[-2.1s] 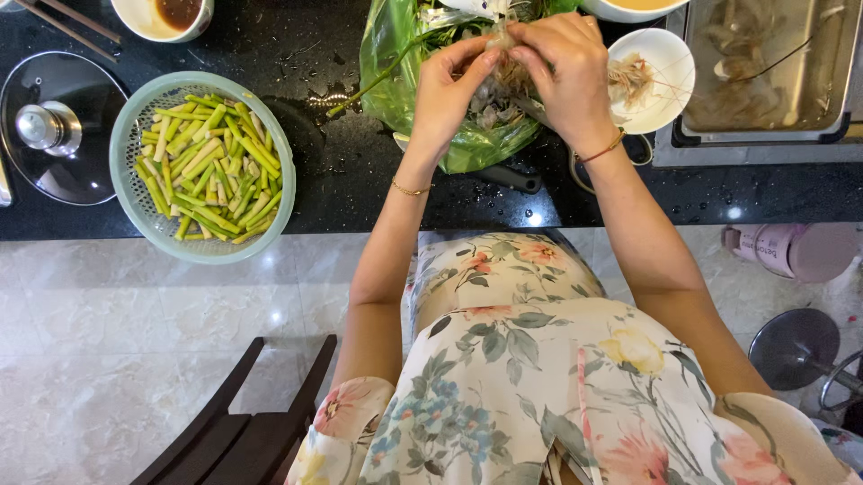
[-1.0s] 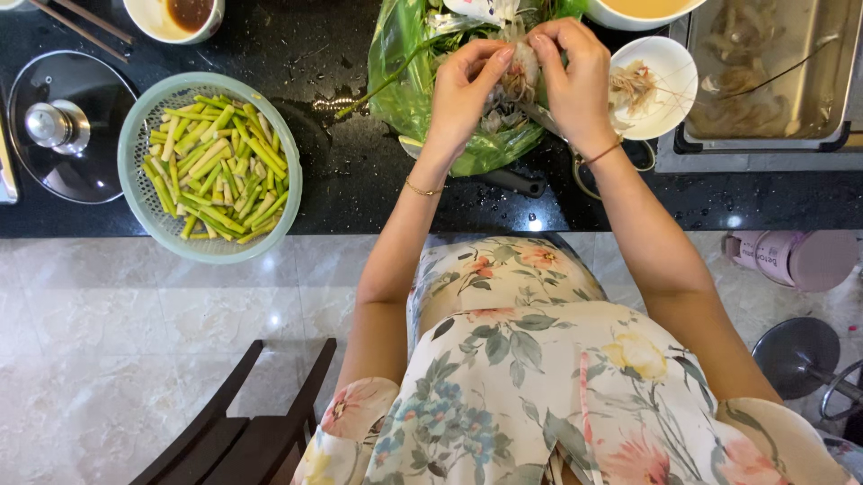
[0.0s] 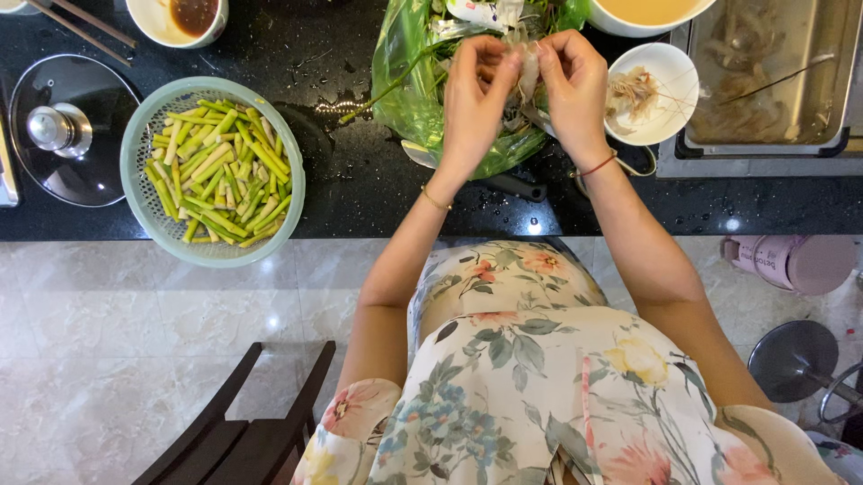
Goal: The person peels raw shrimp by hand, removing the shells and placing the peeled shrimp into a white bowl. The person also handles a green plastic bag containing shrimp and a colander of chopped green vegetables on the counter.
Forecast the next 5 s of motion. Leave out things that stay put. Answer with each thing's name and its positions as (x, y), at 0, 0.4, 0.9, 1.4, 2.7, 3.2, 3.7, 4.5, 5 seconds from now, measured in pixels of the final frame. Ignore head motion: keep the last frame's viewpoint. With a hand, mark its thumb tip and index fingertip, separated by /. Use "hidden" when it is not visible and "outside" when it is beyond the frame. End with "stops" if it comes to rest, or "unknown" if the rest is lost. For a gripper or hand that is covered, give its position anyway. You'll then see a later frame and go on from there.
raw shrimp: (529, 63) (526, 55) (512, 45) (499, 43) (506, 39) (507, 38) (512, 46) (497, 45) (497, 48)
left hand: (515, 61)/(502, 51) (522, 72)/(521, 38) (510, 66)/(505, 30) (483, 54)/(493, 35) (497, 55)/(502, 33) (497, 52)/(503, 32) (499, 53)/(510, 37) (484, 55)/(497, 43) (490, 59)/(503, 56)
right hand: (540, 43)/(538, 54) (537, 41)/(535, 56) (522, 41)/(520, 48) (535, 44)/(542, 39) (506, 66)/(518, 50) (510, 66)/(520, 55) (515, 74)/(532, 67) (517, 52)/(514, 34) (512, 62)/(515, 57)

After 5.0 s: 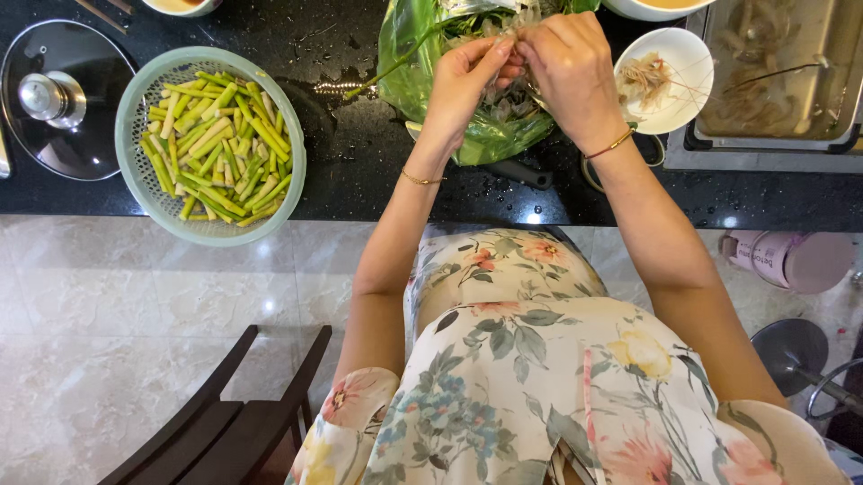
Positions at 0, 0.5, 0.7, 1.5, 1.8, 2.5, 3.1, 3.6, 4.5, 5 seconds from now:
raw shrimp: (512, 35) (509, 36) (510, 41) (520, 55) (511, 47) (520, 52) (523, 59) (504, 42) (508, 46) (515, 50)
left hand: (503, 47)/(517, 44) (506, 47)/(517, 35) (511, 53)/(519, 42) (523, 63)/(525, 53) (513, 55)/(510, 42) (512, 64)/(513, 44) (514, 69)/(518, 48) (505, 51)/(507, 38) (510, 56)/(517, 47) (513, 62)/(522, 49)
right hand: (528, 49)/(532, 44) (535, 49)/(536, 37) (534, 47)/(534, 39) (539, 38)/(539, 32) (539, 47)/(538, 38) (549, 30)/(552, 40) (543, 46)/(553, 50) (536, 41)/(542, 38) (536, 48)/(542, 46) (552, 40)/(554, 38)

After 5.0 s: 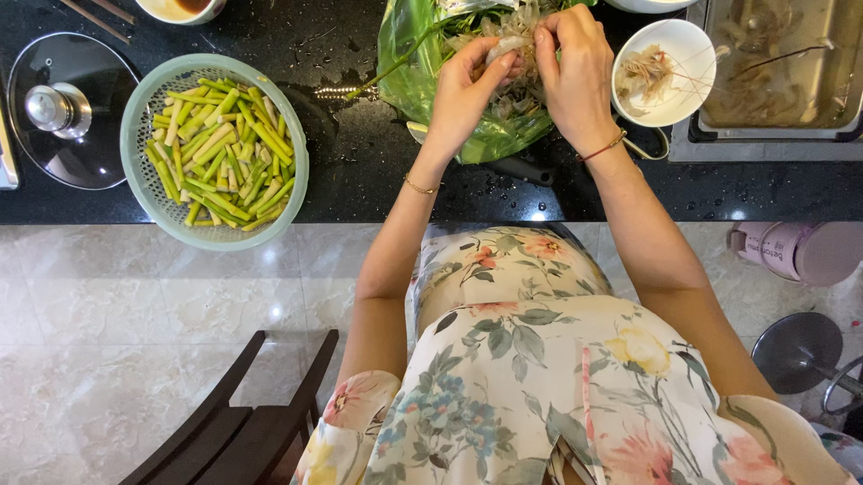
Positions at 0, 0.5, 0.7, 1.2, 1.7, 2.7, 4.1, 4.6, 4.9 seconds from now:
raw shrimp: (508, 47) (501, 40) (503, 45) (513, 39) (503, 39) (490, 31) (478, 28) (488, 30) (485, 34)
left hand: (507, 59)/(516, 46) (501, 48)/(512, 39) (501, 57)/(502, 37) (496, 47)/(507, 25) (490, 48)/(498, 27) (491, 36)/(500, 31) (478, 30)/(494, 31) (484, 31)/(500, 36) (492, 37)/(498, 27)
right hand: (545, 36)/(547, 34) (526, 46)/(531, 21) (522, 49)/(532, 38) (541, 39)/(543, 33) (548, 26)/(549, 21) (525, 32)/(523, 30) (528, 22)/(539, 23) (518, 38)/(526, 26) (526, 41)/(527, 37)

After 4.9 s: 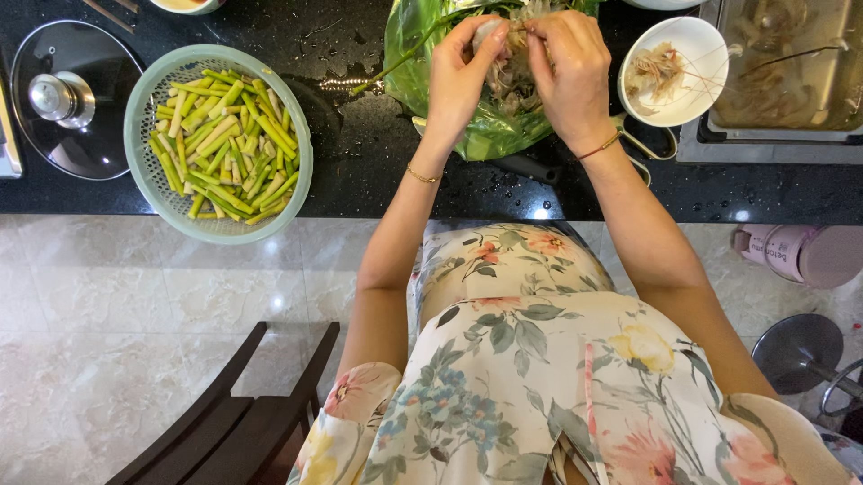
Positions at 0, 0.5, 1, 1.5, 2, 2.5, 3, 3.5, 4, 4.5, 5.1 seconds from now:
raw shrimp: (495, 31) (477, 26) (495, 26) (497, 28) (477, 24) (482, 12) (487, 12) (546, 31) (582, 29) (576, 27) (550, 20)
left hand: (501, 34)/(507, 24) (488, 27)/(494, 17) (498, 26)/(508, 22) (503, 28)/(511, 19) (477, 17)/(496, 12) (475, 23)/outside (484, 28)/(492, 5) (532, 42)/(537, 32) (574, 35)/(575, 26) (565, 37)/(564, 29) (541, 30)/(545, 19)
right hand: (536, 39)/(537, 35) (544, 37)/(553, 40) (529, 38)/(532, 33) (535, 44)/(547, 44) (535, 39)/(542, 29) (529, 56)/(534, 14) (535, 36)/(538, 35) (547, 58)/(561, 56) (613, 52)/(616, 58) (590, 58)/(596, 51) (603, 49)/(602, 42)

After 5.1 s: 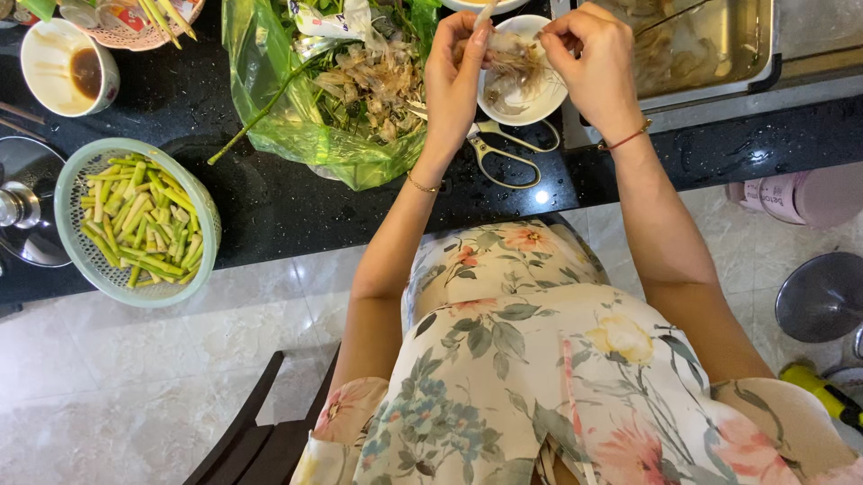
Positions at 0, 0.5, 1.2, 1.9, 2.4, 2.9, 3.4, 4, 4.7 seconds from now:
raw shrimp: (489, 23) (498, 21) (501, 27) (507, 30) (509, 41) (490, 42) (470, 42) hidden hidden
left hand: (481, 35)/(485, 22) (489, 34)/(492, 21) (494, 40)/(495, 27) (496, 43)/(498, 31) (496, 59)/(498, 44) (477, 56)/(480, 43) (458, 49)/(464, 40) (497, 78)/(496, 65) (581, 106)/(594, 83)
right hand: (549, 37)/(547, 30) (525, 50)/(526, 41) (536, 43)/(537, 35) (531, 43)/(530, 34) (539, 42)/(537, 37) (563, 30)/(562, 27) (563, 38)/(564, 27) (550, 62)/(545, 39) (665, 4)/outside

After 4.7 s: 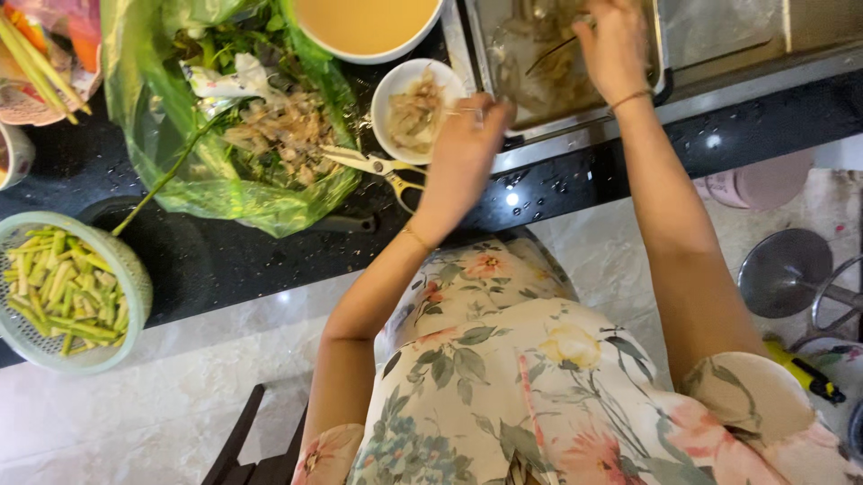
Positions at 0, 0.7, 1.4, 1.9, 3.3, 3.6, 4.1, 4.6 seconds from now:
raw shrimp: hidden hidden (566, 3) (318, 74) (311, 72) (308, 84) (290, 92) (313, 91)
left hand: (495, 132)/(501, 111) (555, 126)/(557, 116) (528, 68)/(512, 28) (305, 90)/(302, 69) (275, 101)/(243, 77) (324, 115)/(293, 87) (282, 105)/(283, 86) (307, 101)/(313, 81)
right hand: (572, 20)/(580, 3) outside outside (333, 81)/(327, 59) (320, 82)/(327, 79) (329, 75)/(338, 88) (303, 93)/(297, 72) (309, 83)/(310, 77)

